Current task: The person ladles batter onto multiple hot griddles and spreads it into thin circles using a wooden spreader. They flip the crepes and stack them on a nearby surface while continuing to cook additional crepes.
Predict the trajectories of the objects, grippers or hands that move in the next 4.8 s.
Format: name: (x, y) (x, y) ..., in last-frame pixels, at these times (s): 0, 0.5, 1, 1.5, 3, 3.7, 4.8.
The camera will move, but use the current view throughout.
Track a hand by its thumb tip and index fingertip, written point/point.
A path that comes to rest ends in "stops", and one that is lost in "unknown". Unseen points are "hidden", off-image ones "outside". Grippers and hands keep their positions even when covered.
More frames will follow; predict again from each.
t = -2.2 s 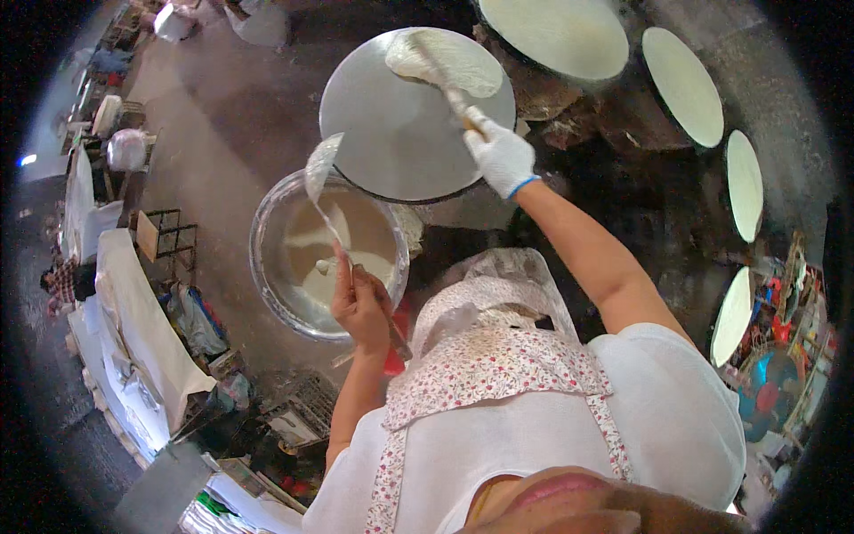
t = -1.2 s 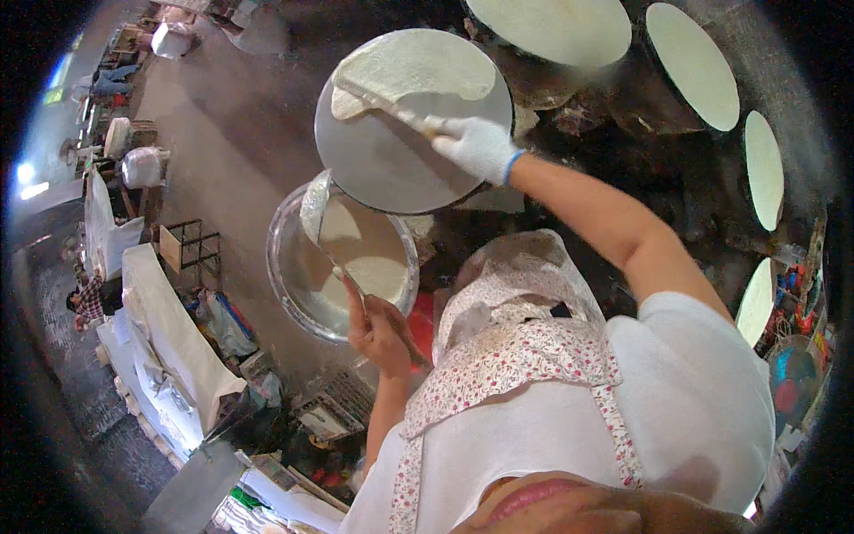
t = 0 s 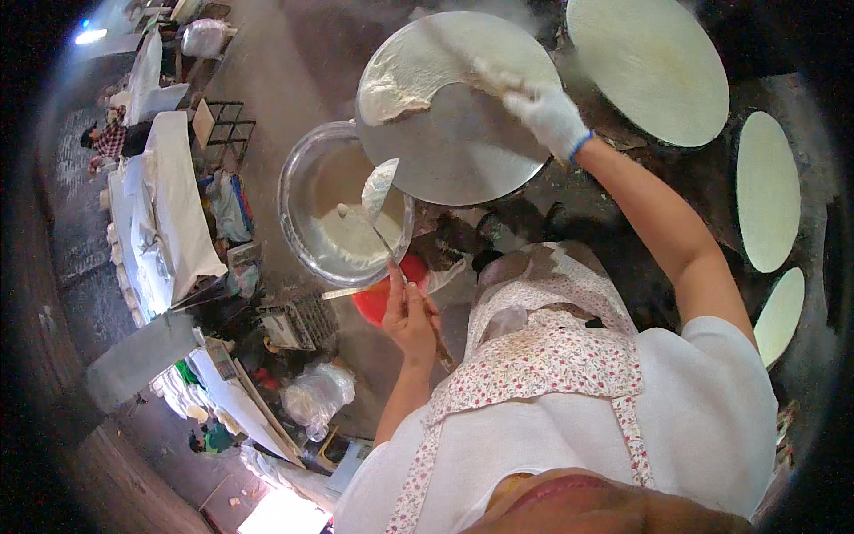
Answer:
metal ladle with wooden handle: (394, 260) (407, 267) (401, 272) (368, 193) (283, 303) (349, 304) (385, 300)
long flat spreader with wooden handle: (480, 73) (431, 98) (447, 140) (501, 117) (399, 173) (467, 193) (496, 185)
left hand: (411, 286)/(390, 261) (422, 289)/(402, 265) (421, 291)/(399, 268) (384, 206)/(364, 186) (297, 317)/(306, 310) (356, 325)/(368, 327) (396, 320)/(408, 320)
right hand: (505, 100)/(502, 91) (474, 122)/(468, 106) (497, 152)/(487, 138) (530, 135)/(515, 120) (410, 215)/(413, 185) (484, 251)/(490, 223) (521, 244)/(520, 215)

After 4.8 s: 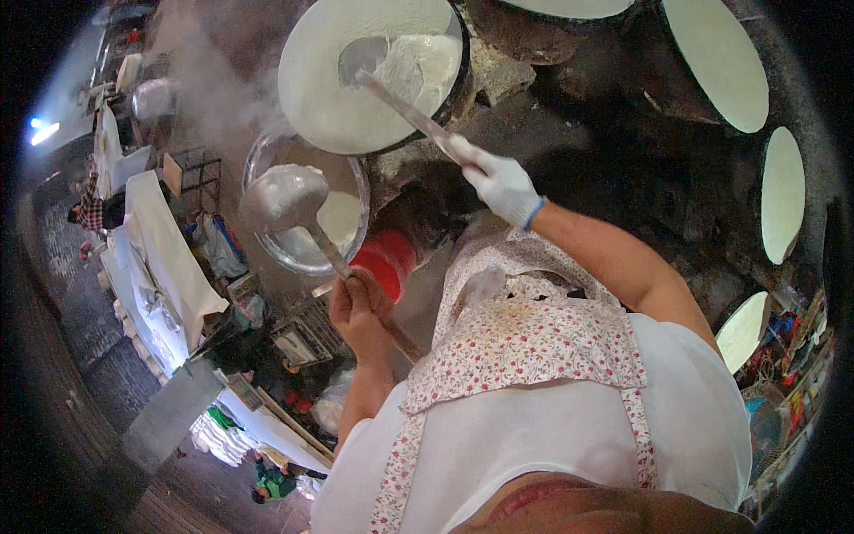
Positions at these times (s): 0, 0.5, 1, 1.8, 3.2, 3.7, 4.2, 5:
metal ladle with wooden handle: (334, 256) (341, 240) (324, 249) (308, 267) (309, 185) (299, 190) (399, 135) (450, 189)
long flat spreader with wooden handle: (424, 124) (467, 91) (468, 45) (400, 92) (380, 127) (422, 131) (456, 136) (476, 166)
left hand: (350, 274)/(363, 272) (359, 261)/(369, 263) (340, 272)/(353, 272) (324, 291)/(332, 288) (303, 191)/(315, 163) (290, 203)/(305, 174) (404, 133)/(414, 139) (427, 193)/(476, 169)
right hand: (469, 173)/(460, 146) (492, 151)/(494, 123) (482, 85)/(486, 66) (429, 129)/(427, 108) (421, 155)/(415, 136) (451, 165)/(443, 141) (486, 203)/(490, 176) (481, 226)/(479, 192)

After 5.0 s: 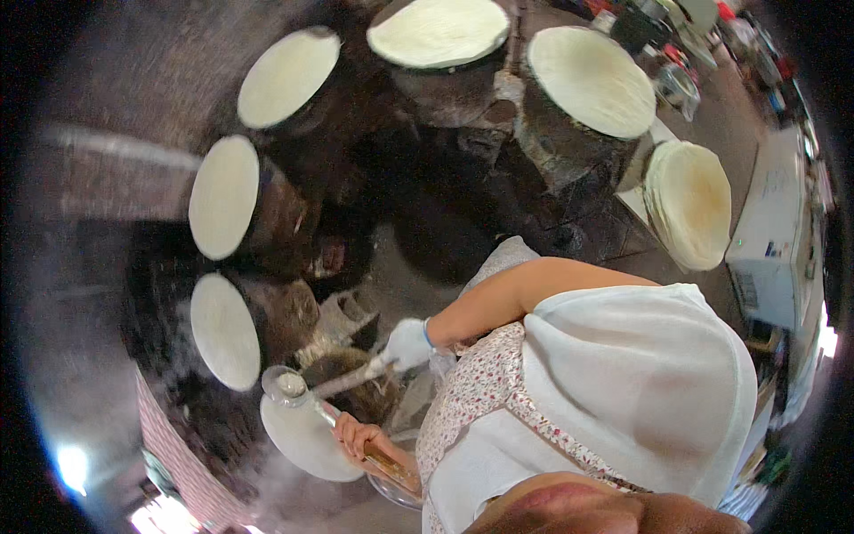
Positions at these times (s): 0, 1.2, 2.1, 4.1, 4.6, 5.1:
metal ladle with wooden handle: (331, 418) (372, 147) (362, 153) (479, 146) (486, 198) (488, 213)
long flat spreader with wooden handle: (350, 380) (424, 54) outside hidden hidden (628, 211)
thin round crepe: (438, 32) (438, 32) (468, 29) (577, 92) (705, 117) (665, 176)
thin round crepe: (591, 80) (591, 80) (591, 80) (580, 91) (712, 113) hidden
left hand: (329, 432)/(321, 403) (361, 155)/(378, 138) (351, 160)/(371, 145) (477, 155)/(483, 143) (475, 207)/(488, 190) (478, 222)/(493, 202)
right hand: (399, 368)/(373, 372) (454, 79)/(461, 80) (535, 18)/(530, 13) (619, 43)/(615, 41) (756, 82)/(752, 80) (652, 230)/(657, 229)

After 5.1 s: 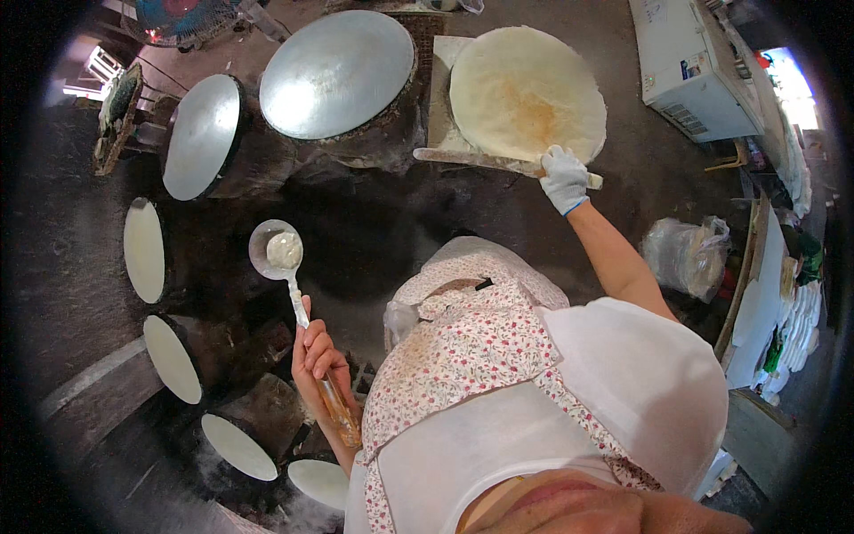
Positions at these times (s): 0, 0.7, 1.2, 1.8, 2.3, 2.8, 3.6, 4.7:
metal ladle with wooden handle: (302, 314) (319, 316) (280, 376) (220, 363) (198, 350) (193, 347) (190, 331) (194, 334)
long flat spreader with wooden handle: (500, 163) (364, 152) (268, 395) (228, 371) (202, 361) (197, 359) (193, 345) (198, 350)
dark greasing rag: hidden hidden hidden hidden (137, 164) (176, 206) (238, 149) (284, 39)
left hand: (295, 331)/(303, 298) (318, 333)/(319, 299) (288, 387)/(307, 399) (231, 380)/(222, 366) (205, 367)/(201, 352) (200, 366)/(194, 349) (191, 352)/(196, 340) (196, 356)/(198, 341)
right hand: (541, 168)/(547, 164) (433, 199)/(409, 155) (289, 376)/(264, 358) (95, 156)/(96, 136) (119, 160)/(113, 157) (183, 198)/(181, 202) (237, 153)/(243, 149) (274, 36)/(289, 24)

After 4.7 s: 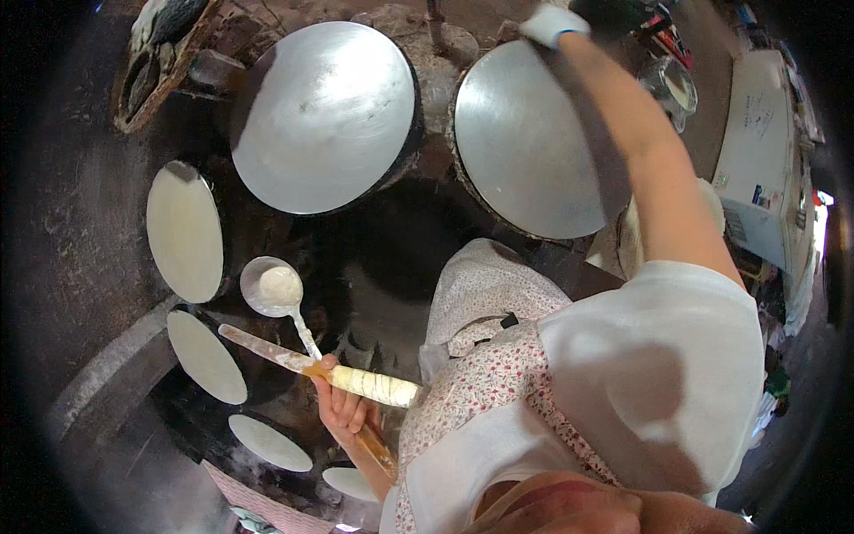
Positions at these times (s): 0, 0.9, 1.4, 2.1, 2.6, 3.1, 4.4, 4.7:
metal ladle with wooden handle: (310, 344) (297, 352) (313, 367) (345, 389) (422, 455) (472, 463) (473, 483) outside
long flat spreader with wooden handle: (315, 368) (305, 377) (326, 387) (361, 400) (426, 472) (428, 475) (466, 482) outside
dark greasing rag: (531, 36) (460, 119) (369, 78) hidden hidden hidden hidden hidden
left hand: (304, 374)/(321, 359) (298, 387)/(316, 372) (319, 391)/(322, 371) (361, 408)/(360, 390) (429, 459)/(444, 450) (478, 460)/(473, 459) (475, 482)/(483, 482) outside
right hand: (527, 27)/(540, 25) (448, 138)/(447, 135) (371, 94)/(353, 69) (225, 43)/(208, 39) (452, 459)/(417, 455) (432, 465)/(423, 461) (474, 472)/(465, 470) (480, 514)/(464, 520)

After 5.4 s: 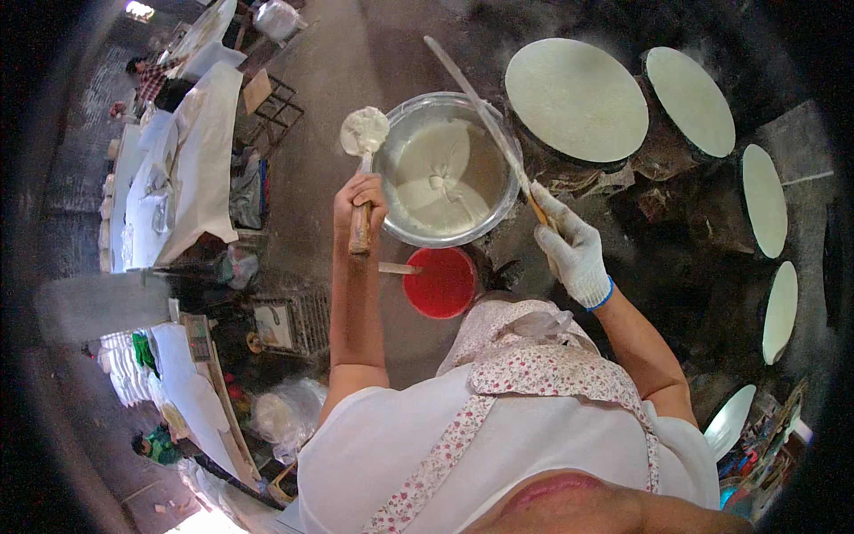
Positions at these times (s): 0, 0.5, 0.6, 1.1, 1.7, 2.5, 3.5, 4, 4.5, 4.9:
metal ladle with wooden handle: (364, 171) (539, 119) (608, 134) (752, 413) (627, 507) (681, 533) (704, 469) (706, 463) (699, 465) (698, 456)
long flat spreader with wooden handle: (504, 147) (648, 160) (690, 210) (671, 486) (592, 501) (605, 508) (608, 519) (600, 520) (624, 518) (626, 516)
left hand: (355, 171)/(355, 178) (524, 115)/(532, 113) (592, 127)/(596, 130) (756, 414)/(754, 414) (627, 503)/(624, 508) (676, 528)/outside (707, 460)/(699, 467) (709, 454)/(701, 459) (699, 457)/(693, 462) (694, 451)/(689, 454)
right hand: (539, 230)/(534, 190) (637, 249)/(649, 215) (663, 282)/(680, 252) (641, 483)/(655, 485) (604, 478)/(589, 490) (615, 489)/(602, 497) (612, 506)/(600, 509) (607, 507)/(597, 509) (622, 507)/(615, 510) (618, 509)/(615, 512)

